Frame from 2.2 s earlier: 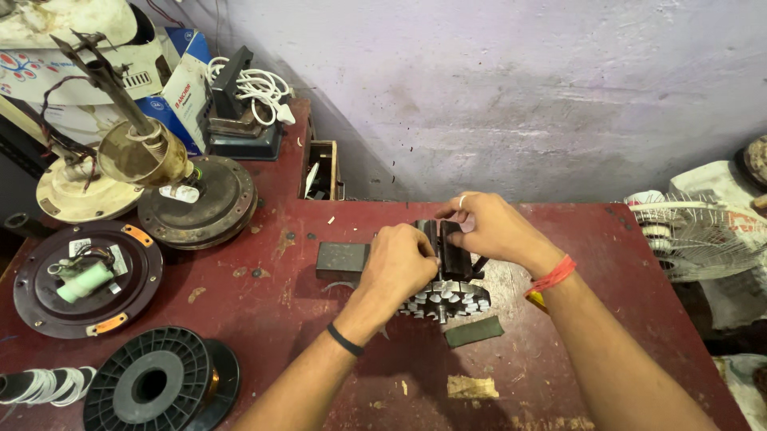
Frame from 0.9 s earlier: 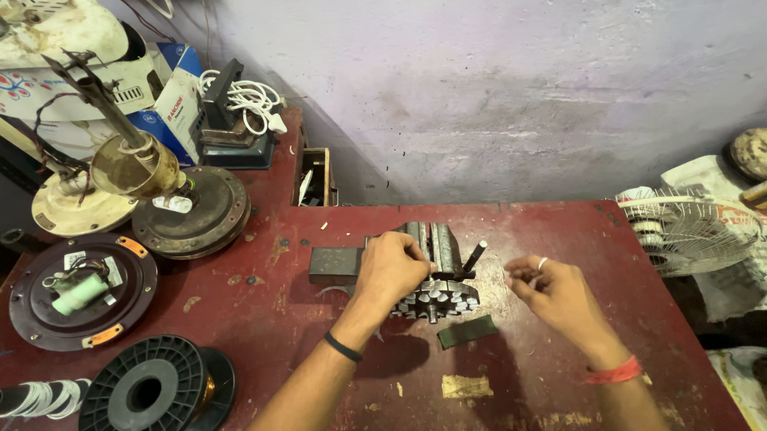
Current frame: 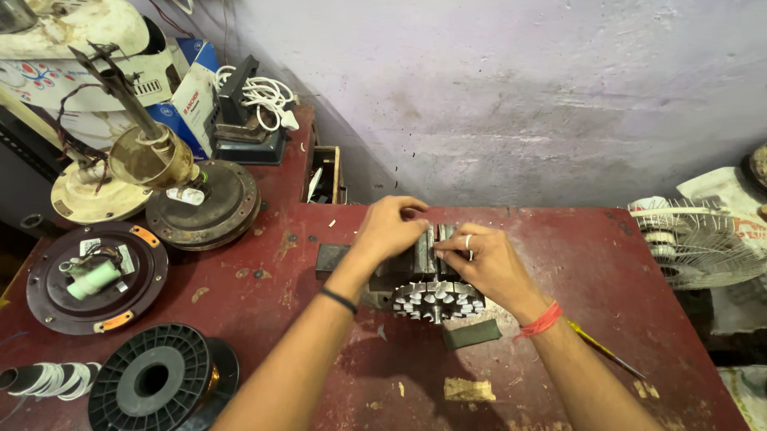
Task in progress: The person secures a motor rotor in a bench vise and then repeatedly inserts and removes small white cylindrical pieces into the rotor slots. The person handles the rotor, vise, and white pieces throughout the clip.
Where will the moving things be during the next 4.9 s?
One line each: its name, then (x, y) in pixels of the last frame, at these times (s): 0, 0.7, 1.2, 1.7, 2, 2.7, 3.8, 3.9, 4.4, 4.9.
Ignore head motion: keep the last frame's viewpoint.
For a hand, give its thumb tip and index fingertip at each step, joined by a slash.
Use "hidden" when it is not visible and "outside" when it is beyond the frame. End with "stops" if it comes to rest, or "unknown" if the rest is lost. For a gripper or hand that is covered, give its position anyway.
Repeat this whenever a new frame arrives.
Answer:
thin copper wire strand: (431, 239) (436, 239) (435, 242) (437, 245) (438, 248) (458, 254) (378, 220) (378, 209) (414, 290) (441, 256)
left hand: (422, 224)/(421, 210) (424, 223)/(430, 219) (425, 233)/(435, 218) (420, 243)/(430, 233) (419, 242)/(434, 227) (426, 258)/(440, 230) (346, 195)/(347, 184) (337, 197)/(336, 187) (382, 263)/(386, 252) (441, 235)/(443, 230)
right hand: (443, 256)/(437, 246) (444, 252)/(441, 244) (447, 258)/(440, 249) (449, 260)/(442, 251) (448, 262)/(442, 252) (483, 267)/(477, 257) (411, 236)/(407, 225) (414, 219)/(411, 211) (462, 327)/(434, 318) (450, 291)/(443, 274)

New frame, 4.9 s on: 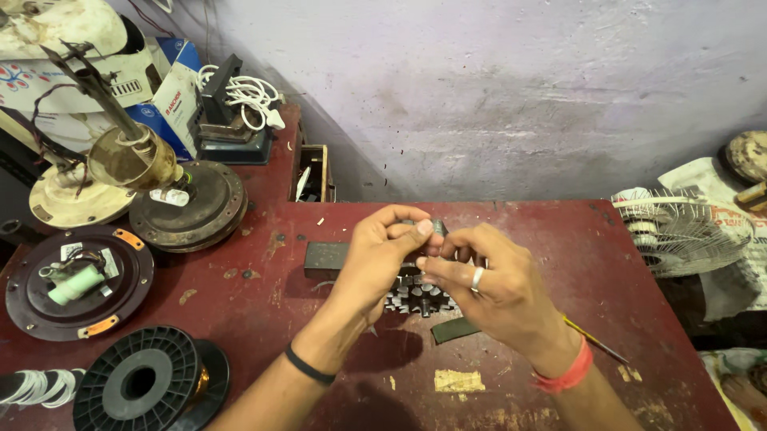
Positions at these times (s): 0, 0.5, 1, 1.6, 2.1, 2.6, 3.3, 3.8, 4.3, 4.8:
thin copper wire strand: (427, 245) (416, 247) (410, 241) (401, 274) hidden hidden hidden (378, 326) (369, 285) (420, 258)
left hand: (426, 225)/(428, 221) (427, 236)/(428, 231) (381, 241)/(381, 240) (361, 270)/(357, 270) (389, 286)/(387, 291) (388, 289)/(387, 296) (370, 287)/(369, 295) (372, 304)/(382, 324) (358, 264)/(360, 285) (417, 239)/(412, 248)
right hand: (435, 279)/(427, 261) (426, 265)/(422, 249) (444, 247)/(442, 239) (456, 267)/(437, 276) (434, 280)/(409, 284) (419, 284)/(405, 286) (438, 283)/(428, 280) (436, 280)/(425, 279) (443, 277)/(433, 277) (451, 271)/(444, 273)

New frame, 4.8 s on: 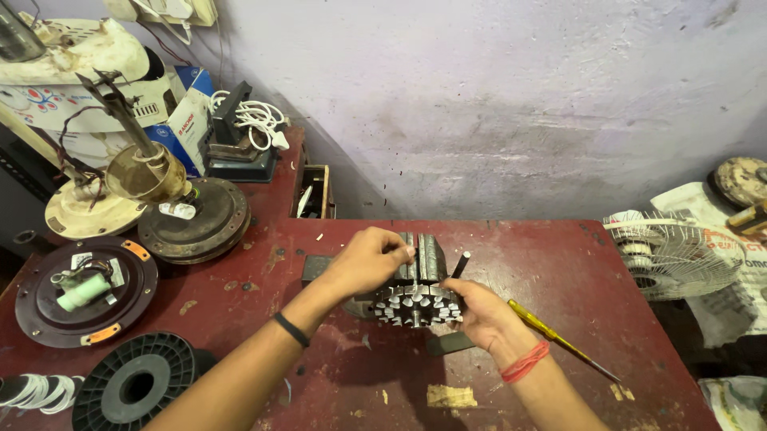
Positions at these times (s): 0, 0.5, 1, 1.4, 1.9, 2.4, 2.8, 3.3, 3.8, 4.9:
left hand: (410, 248)/(406, 257) (414, 244)/(417, 251) (414, 255)/(419, 274) (406, 246)/(415, 248) (415, 276)/(413, 270) (418, 271)/(416, 265) (418, 272)/(421, 266) (417, 275)/(419, 271) (420, 270)/(417, 269) (420, 272)/(419, 276)
right hand: (446, 282)/(439, 284) (427, 276)/(421, 276) (423, 275)/(416, 267) (423, 273)/(420, 267) (424, 268)/(422, 255) (430, 270)/(428, 265) (425, 266)/(420, 257) (426, 269)/(414, 252) (428, 272)/(434, 257) (431, 268)/(424, 260)

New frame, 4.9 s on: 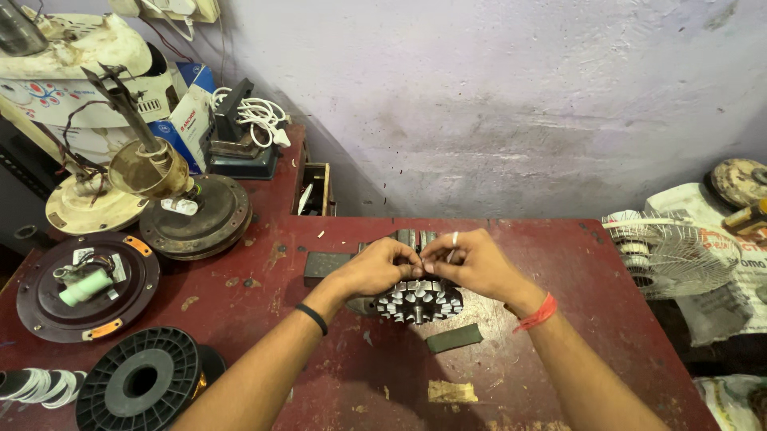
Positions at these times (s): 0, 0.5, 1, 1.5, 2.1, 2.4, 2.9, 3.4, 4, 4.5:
thin copper wire strand: (422, 267) (424, 272) (423, 276) (424, 275) (427, 273) (421, 275) (423, 271) (407, 264) (410, 296) (419, 335)
left hand: (421, 271)/(420, 275) (423, 274)/(420, 278) (416, 277)/(421, 274) (420, 277)/(421, 276) (420, 278)/(422, 278) (418, 277)/(423, 277) (415, 269)/(422, 273) (397, 251)/(393, 255) (391, 314)/(392, 315) (416, 376)/(420, 369)
right hand: (432, 266)/(425, 259) (431, 277)/(425, 268) (430, 267)/(437, 278) (435, 276)/(428, 270) (438, 275)/(428, 267) (429, 279)/(421, 271) (425, 268)/(432, 271) (421, 268)/(429, 272) (423, 275)/(421, 269) (453, 292)/(451, 274)

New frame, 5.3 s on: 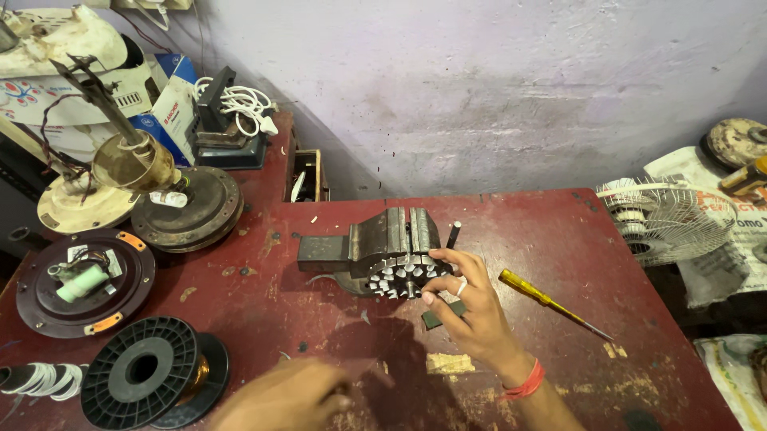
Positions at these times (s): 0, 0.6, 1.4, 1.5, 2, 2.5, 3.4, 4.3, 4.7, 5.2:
black spool of copper wire: (155, 371) (155, 371) (155, 371) (155, 371) (155, 371) (155, 371) (156, 371) (147, 403) (161, 370) (160, 369)
thin copper wire strand: (381, 335) (287, 334) (281, 333) (281, 330) (271, 328) (393, 299) (311, 341) (304, 389) (308, 373) (402, 306)
left hand: (342, 401)/(344, 389) (396, 257)/(395, 269) (394, 251)/(389, 262) (394, 247)/(388, 257) (394, 251)/(395, 239) (386, 337)/(387, 311) (197, 382)/(160, 316) (131, 400)/(157, 333) (208, 379)/(175, 319) (273, 350)/(236, 307)
right hand: (426, 299)/(427, 292) (418, 282)/(424, 275) (412, 275)/(410, 247) (412, 273)/(411, 246) (410, 250)/(405, 247) (409, 302)/(404, 290) (426, 354)/(408, 330) (372, 386)/(378, 376) (393, 359)/(395, 331) (409, 310)/(408, 311)

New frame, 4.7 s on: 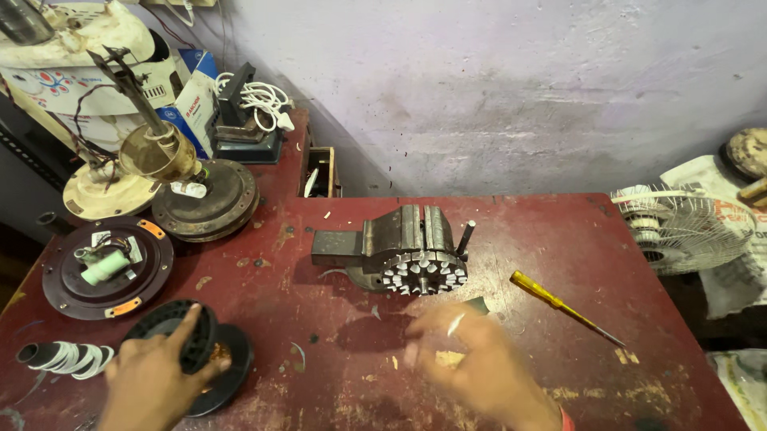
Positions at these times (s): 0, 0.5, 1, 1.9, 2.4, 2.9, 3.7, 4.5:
thin copper wire strand: (330, 363) (419, 302) (421, 302) (427, 255) (418, 256) (415, 260) (420, 291) (420, 321)
left hand: (226, 367)/(196, 306) (292, 340)/(256, 297) (415, 299)/(421, 302) (420, 246)/(410, 237) (413, 253)/(405, 248) (411, 260)/(404, 258) (418, 305)/(417, 303) (421, 350)/(423, 359)
right hand: (414, 353)/(414, 326) (426, 306)/(424, 308) (449, 335)/(440, 314) (436, 276)/(439, 252) (428, 271)/(424, 239) (425, 267)/(418, 245) (429, 279)/(425, 249) (421, 278)/(428, 255)

